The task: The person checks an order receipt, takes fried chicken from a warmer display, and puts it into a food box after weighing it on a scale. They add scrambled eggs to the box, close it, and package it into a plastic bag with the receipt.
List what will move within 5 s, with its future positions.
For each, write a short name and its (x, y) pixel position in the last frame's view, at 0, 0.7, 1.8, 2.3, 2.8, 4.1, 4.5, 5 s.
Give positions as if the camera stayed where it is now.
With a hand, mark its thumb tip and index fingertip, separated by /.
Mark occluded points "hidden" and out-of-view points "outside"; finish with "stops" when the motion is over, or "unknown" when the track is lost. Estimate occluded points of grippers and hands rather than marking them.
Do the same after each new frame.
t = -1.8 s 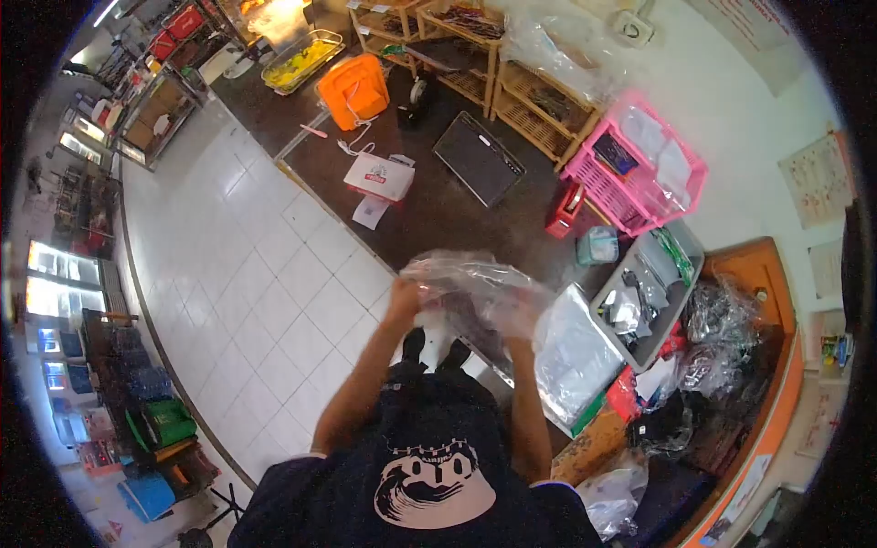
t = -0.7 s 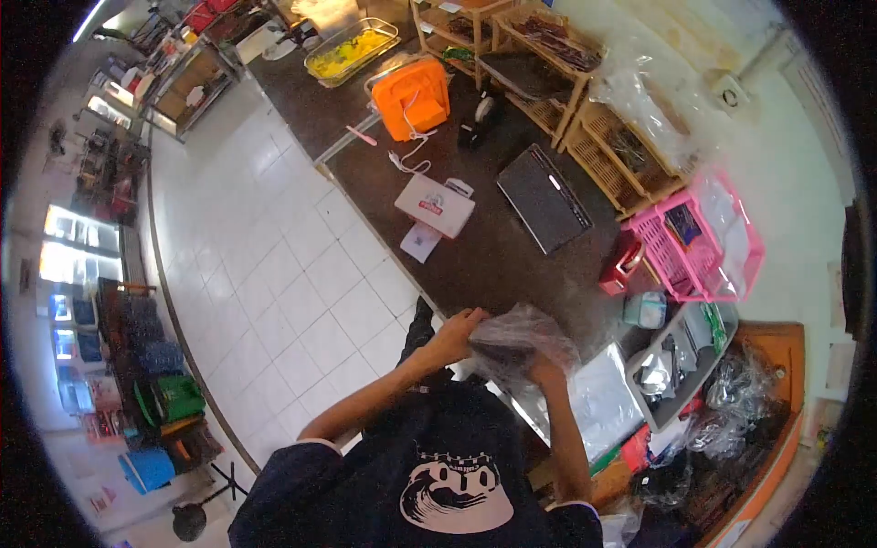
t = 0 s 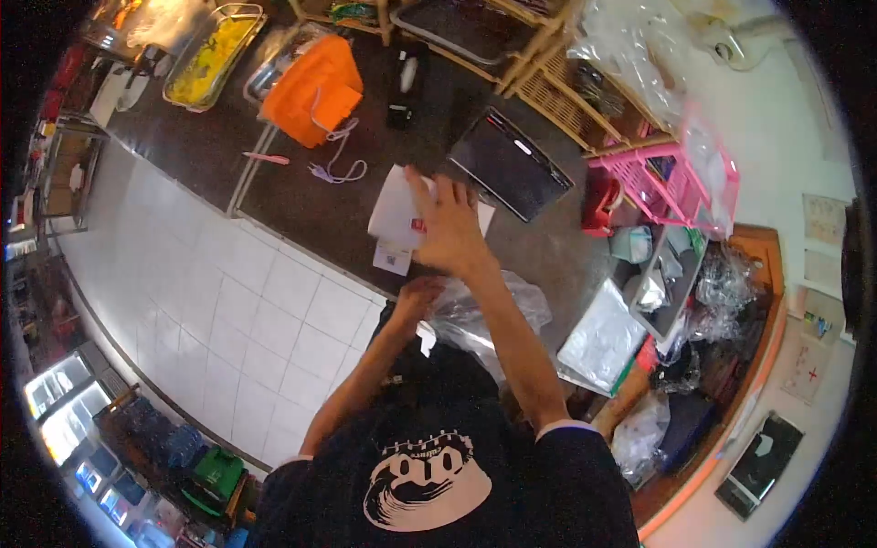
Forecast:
clear plastic bag: (486, 315) (531, 305) (590, 354) (585, 352) (592, 359) (527, 312) (530, 304) (544, 363)
white and red food box: (418, 216) (518, 286) (602, 343) (601, 342) (603, 349) (528, 315) (540, 318) (539, 368)
small translucent packet: hidden hidden (657, 288) (668, 300) (734, 332) (552, 308) hidden hidden
left hand: (432, 288)/(438, 283) (484, 334)/(479, 324) (570, 361)/(559, 341) (568, 357)/(558, 342) (568, 362)/(561, 341) (521, 320)/(524, 294) (533, 332)/(533, 311) (553, 356)/(555, 350)
right hand: (416, 247)/(410, 177) (520, 312)/(539, 278) (663, 297)/(666, 300) (678, 313)/(681, 309) (717, 348)/(721, 346) (538, 331)/(548, 310) (522, 341)/(538, 317) (559, 340)/(551, 322)

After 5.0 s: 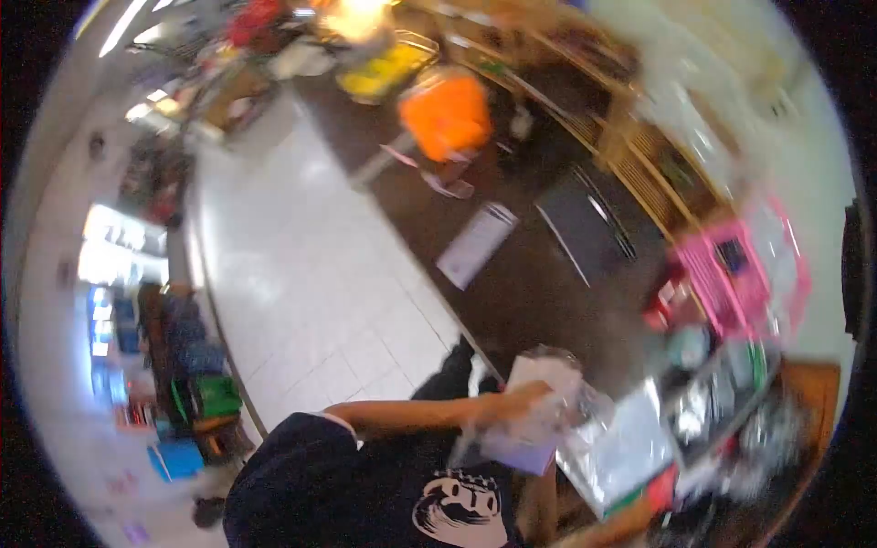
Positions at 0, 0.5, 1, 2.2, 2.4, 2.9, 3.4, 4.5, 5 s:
clear plastic bag: (537, 408) (551, 374) (461, 330) (552, 344) (552, 347) (563, 345) (558, 347) (539, 358) (535, 357)
white and red food box: (532, 415) (521, 402) (494, 398) (544, 352) (544, 352) stops
thin plastic tie: hidden hidden hidden hidden hidden (585, 383) (582, 379) (553, 365) (557, 361)
left hand: (545, 395)/(553, 395) (523, 424)/(537, 409) (418, 324)/(398, 355) (562, 355)/(566, 350) (566, 356)/(563, 354) (587, 364)/(580, 352) (580, 366)/(576, 357) (559, 375)/(560, 348) (539, 370)/(541, 351)
right hand: (563, 393)/(567, 379) (510, 351)/(530, 327) (504, 394)/(530, 357) (694, 351)/(696, 351) (705, 362)/(705, 363) (586, 379)/(589, 377) (582, 377)/(585, 377) (546, 361)/(560, 360) (549, 366)/(564, 359)

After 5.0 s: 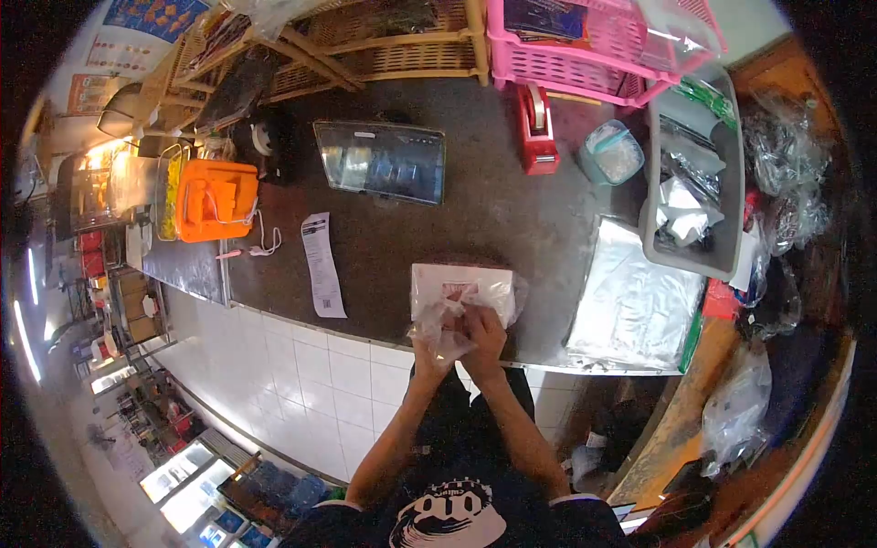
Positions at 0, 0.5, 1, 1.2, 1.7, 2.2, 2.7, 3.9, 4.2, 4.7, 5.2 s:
paper order receipt: (322, 266) (322, 266) (322, 266) (322, 266) (322, 266) (322, 266) (322, 266) (322, 266) (322, 266) (366, 401) (550, 377)
thin plastic tie: (462, 315) (470, 307) (467, 301) (466, 300) (460, 294) (469, 284) hidden hidden hidden hidden hidden
strip of clear tape: hidden hidden hidden hidden hidden hidden (539, 156) (311, 253) (298, 234) (337, 426) (574, 338)
left hand: (459, 333)/(447, 312) (454, 341)/(454, 327) (455, 323)/(457, 309) (449, 321)/(455, 310) (455, 332)/(454, 315) (459, 339)/(459, 316) (494, 234)/(519, 236) (276, 242)/(278, 240) (270, 241)/(268, 241) (283, 389)/(279, 387) (533, 316)/(531, 309)
right hand: (460, 325)/(466, 308) (477, 304)/(479, 298) (475, 297)/(487, 283) (472, 298)/(485, 281) (475, 295)/(469, 274) (480, 278)/(477, 260) (539, 133)/(551, 136) (352, 263)/(365, 260) (327, 225)/(338, 222) (408, 455)/(411, 449) (607, 362)/(612, 362)

